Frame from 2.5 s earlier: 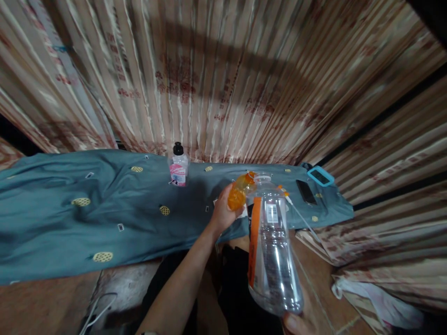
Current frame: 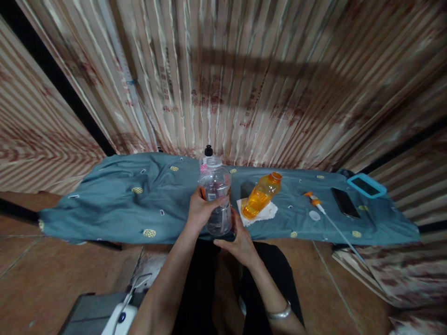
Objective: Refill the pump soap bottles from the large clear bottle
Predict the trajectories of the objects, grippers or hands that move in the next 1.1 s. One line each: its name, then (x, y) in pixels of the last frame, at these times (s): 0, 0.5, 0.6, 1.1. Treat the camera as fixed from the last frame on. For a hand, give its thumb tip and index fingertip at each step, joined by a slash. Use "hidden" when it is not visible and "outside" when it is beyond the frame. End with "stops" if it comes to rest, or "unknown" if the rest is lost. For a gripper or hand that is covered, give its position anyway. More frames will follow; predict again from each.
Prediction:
large clear plastic bottle with orange and silver label: (217, 197) (209, 189) (211, 191) (259, 213)
left hand: (227, 197)/(215, 189) (219, 191)/(204, 180) (221, 193)/(206, 182) (270, 213)/(262, 196)
right hand: (214, 241)/(230, 207) (233, 235)/(240, 219) (233, 235)/(240, 219) (293, 249)/(266, 231)

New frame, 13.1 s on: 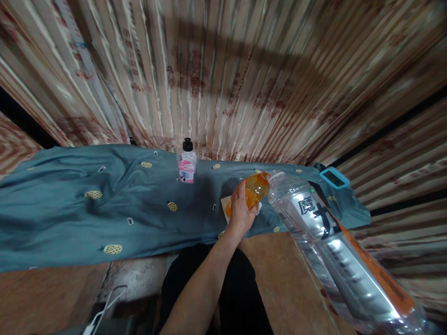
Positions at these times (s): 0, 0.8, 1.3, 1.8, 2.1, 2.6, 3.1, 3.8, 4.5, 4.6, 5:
large clear plastic bottle with orange and silver label: hidden hidden (302, 241) (253, 232) (224, 227) (186, 185) stops
orange pump head with white tube: hidden hidden hidden (301, 198) (301, 198) (301, 198) (301, 198) (301, 198) (307, 191) (320, 188) (361, 158)
left hand: (256, 203)/(248, 179) (254, 204)/(247, 179) (256, 204)/(242, 178) (232, 209)/(224, 191) (237, 238)/(221, 213) (200, 197)/(180, 185) (196, 202)/(158, 184) (258, 210)/(240, 181) (251, 205)/(242, 184) stops

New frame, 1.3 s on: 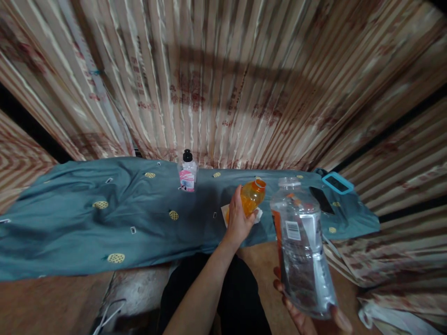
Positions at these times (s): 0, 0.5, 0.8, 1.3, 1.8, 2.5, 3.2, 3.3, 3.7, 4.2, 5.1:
large clear plastic bottle with orange and silver label: (301, 248) (251, 240) (223, 235) (186, 194) stops
orange pump head with white tube: hidden (301, 205) (301, 205) (301, 205) (301, 205) (301, 205) (307, 197) (319, 194) (348, 165) (349, 128) (277, 163)
left hand: (255, 212)/(241, 186) (230, 217)/(222, 200) (234, 246)/(219, 221) (200, 205)/(181, 194) (196, 211)/(160, 193) (257, 218)/(239, 189) (250, 213)/(241, 192) stops

